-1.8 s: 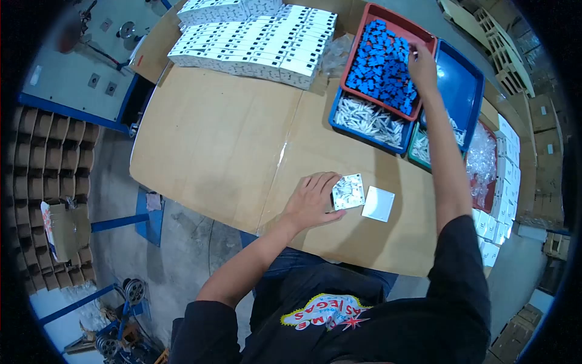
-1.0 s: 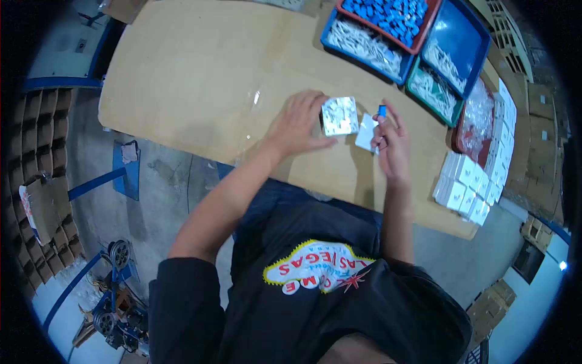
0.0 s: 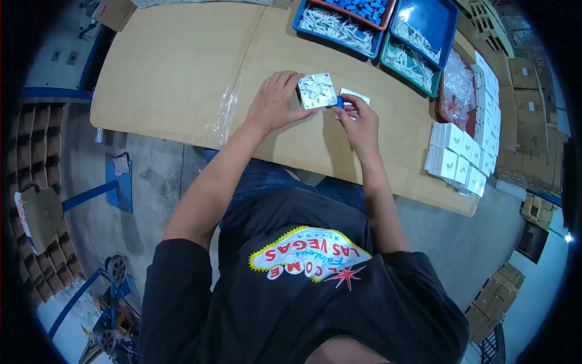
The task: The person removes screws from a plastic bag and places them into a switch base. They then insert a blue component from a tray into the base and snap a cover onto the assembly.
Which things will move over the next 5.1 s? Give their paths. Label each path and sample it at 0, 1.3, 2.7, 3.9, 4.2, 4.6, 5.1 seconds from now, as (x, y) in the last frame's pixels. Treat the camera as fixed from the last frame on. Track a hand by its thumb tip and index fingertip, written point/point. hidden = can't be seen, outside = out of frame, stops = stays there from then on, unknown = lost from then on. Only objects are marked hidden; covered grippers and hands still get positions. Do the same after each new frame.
white square switch base: (316, 91) (316, 91) (316, 91) (316, 91) (316, 91) (309, 87) (291, 109)
white square switch cover: (355, 102) (355, 102) (355, 102) (355, 102) (354, 108) (356, 119) (380, 118)
small blue component: (340, 102) (332, 98) (335, 95) (331, 97) (331, 97) (331, 92) (276, 130)
left hand: (313, 110)/(303, 75) (312, 109)/(303, 76) (313, 110)/(303, 75) (313, 110)/(302, 75) (312, 111)/(303, 75) (314, 105)/(289, 70) (253, 98)/(300, 82)
right hand: (336, 109)/(341, 99) (332, 108)/(337, 102) (336, 104)/(340, 99) (339, 115)/(344, 99) (355, 117)/(373, 119) (366, 116)/(368, 113) (396, 148)/(386, 91)

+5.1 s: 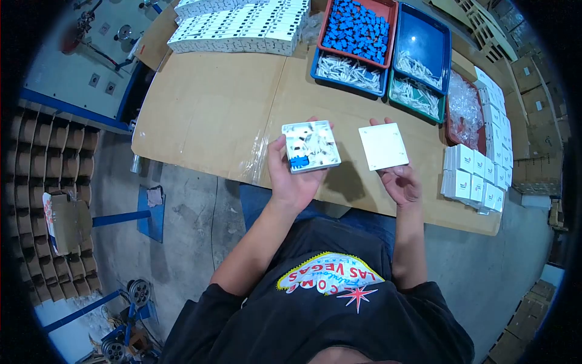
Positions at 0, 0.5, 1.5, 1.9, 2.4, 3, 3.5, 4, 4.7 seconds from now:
white square switch base: (311, 146) (334, 156) (335, 154) (343, 156) (339, 158) (340, 158) (341, 158) (341, 159) (335, 163)
white square switch cover: (384, 147) (384, 150) (393, 150) (404, 152) (378, 150) (347, 161) stops
small blue component: (299, 162) hidden hidden (328, 171) (328, 170) hidden hidden hidden hidden
left hand: (281, 136)/(317, 123) (343, 162)/(335, 143) (344, 165)/(340, 147) (322, 137)/(346, 130) (323, 140)/(349, 132) (328, 140)/(350, 138) (329, 143)/(354, 148) (331, 147)/(352, 149) (323, 133)/(351, 142)
right hand: (398, 168)/(388, 122) (405, 153)/(388, 123) (407, 154)/(394, 123) (439, 143)/(393, 123) (381, 172)/(381, 132) (333, 189)/(350, 139) (333, 191)/(347, 141) (331, 194)/(342, 144) (340, 177)/(355, 128)

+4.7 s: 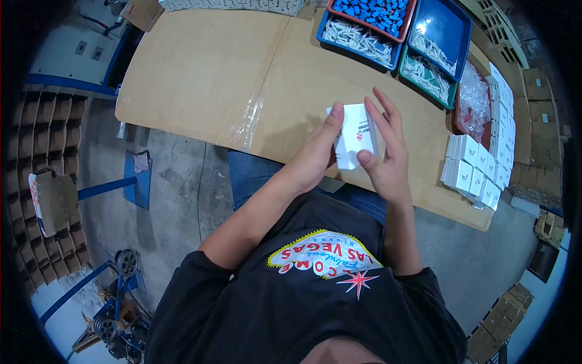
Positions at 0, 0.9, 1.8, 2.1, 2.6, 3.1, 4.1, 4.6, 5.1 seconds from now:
white square switch base: (340, 136) (334, 134) (333, 135) (334, 136) (342, 143) (348, 140) (364, 147) stops
white square switch cover: (356, 136) (356, 133) (355, 136) (354, 136) (358, 143) (355, 142) (364, 159) stops
left hand: (333, 101)/(361, 115) (326, 105)/(364, 114) (327, 107)/(363, 116) (328, 108)/(362, 116) (335, 112)/(366, 123) (353, 133)/(364, 128) (355, 165)/(364, 136) (359, 169)/(367, 134) (358, 170)/(369, 135)
right hand: (349, 155)/(370, 100) (341, 169)/(352, 120) (341, 173)/(350, 125) (340, 172)/(349, 126) (339, 184)/(351, 137) (338, 188)/(358, 130) (366, 168)/(379, 137) (371, 167)/(383, 131) (371, 163)/(379, 131)

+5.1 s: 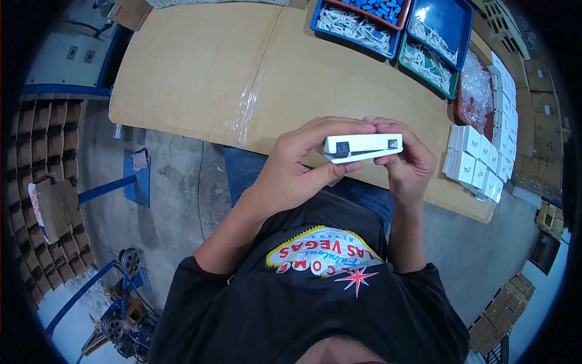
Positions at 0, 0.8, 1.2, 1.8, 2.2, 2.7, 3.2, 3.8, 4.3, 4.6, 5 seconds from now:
white square switch base: (363, 143) (363, 145) (361, 137) (363, 133) (361, 135) (346, 125) (362, 85) outside outside stops
white square switch cover: (364, 156) (363, 158) (361, 149) (364, 147) (362, 149) (349, 122) (368, 74) hidden hidden hidden hidden
left hand: (355, 170)/(367, 133) (349, 164)/(361, 135) (350, 155)/(357, 131) (357, 162)/(364, 126) (356, 158)/(363, 126) (345, 130)/(347, 113) (314, 76)/(321, 62) (281, 67)/(270, 57) stops
right hand: (369, 161)/(378, 127) (368, 164)/(377, 134) (368, 157)/(375, 128) (370, 149)/(379, 113) (368, 155)/(377, 124) (358, 132)/(362, 114) (366, 94)/(364, 86) outside outside outside outside

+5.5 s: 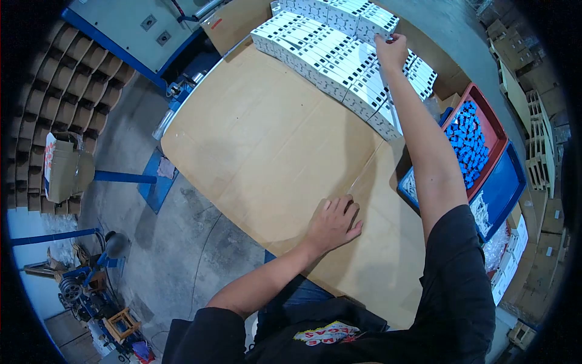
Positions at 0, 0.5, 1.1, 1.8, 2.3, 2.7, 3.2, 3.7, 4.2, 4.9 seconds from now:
white switch box with printed lid: hidden hidden hidden hidden (484, 318) (486, 319) (443, 332) (402, 336) (401, 350) (401, 357)
left hand: (360, 222)/(355, 208) (360, 224)/(356, 208) (359, 222)/(356, 211) (359, 222)/(358, 214) (361, 221)/(359, 217) (360, 222)/(357, 217) (424, 314)/(424, 295) (409, 328)/(417, 309) (405, 339)/(415, 322) (403, 344)/(414, 334)
right hand: (374, 35)/(393, 36) (384, 55)/(394, 56) (412, 276)/(410, 272) (459, 315)/(461, 312) (479, 312)/(487, 315) (479, 317)/(488, 319) (420, 335)/(455, 322) (381, 339)/(415, 329) outside/(416, 334) outside/(414, 337)

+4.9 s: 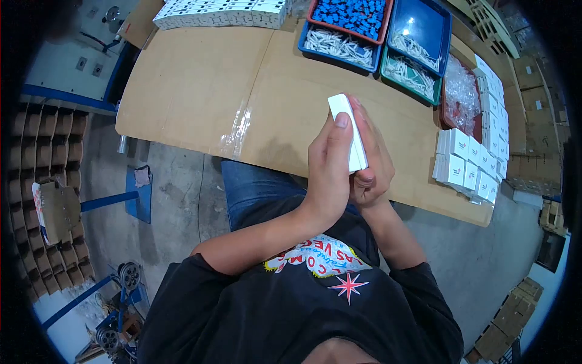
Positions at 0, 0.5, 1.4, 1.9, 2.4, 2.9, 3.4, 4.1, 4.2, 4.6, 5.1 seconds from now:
white switch box with printed lid: (349, 133) (349, 132) (352, 138) (346, 142) (344, 148) (337, 133) (337, 130) (345, 138) (346, 139) (347, 143) (337, 147)
left hand: (339, 116)/(361, 116) (333, 115)/(356, 119) (368, 175)/(335, 101) (353, 190)/(337, 111) (357, 196)/(342, 122) (342, 160)/(318, 91) (329, 143)/(327, 106) (345, 157)/(334, 109) (345, 159)/(333, 108) (346, 172)/(333, 109) (352, 198)/(330, 107)
right hand: (367, 170)/(355, 109) (371, 165)/(353, 110) (357, 143)/(350, 105) (356, 160)/(352, 113) (363, 166)/(350, 123) (355, 141)/(349, 105) (338, 155)/(349, 120) (349, 160)/(354, 129) (352, 160)/(355, 128) (372, 163)/(365, 122) (337, 160)/(345, 122)

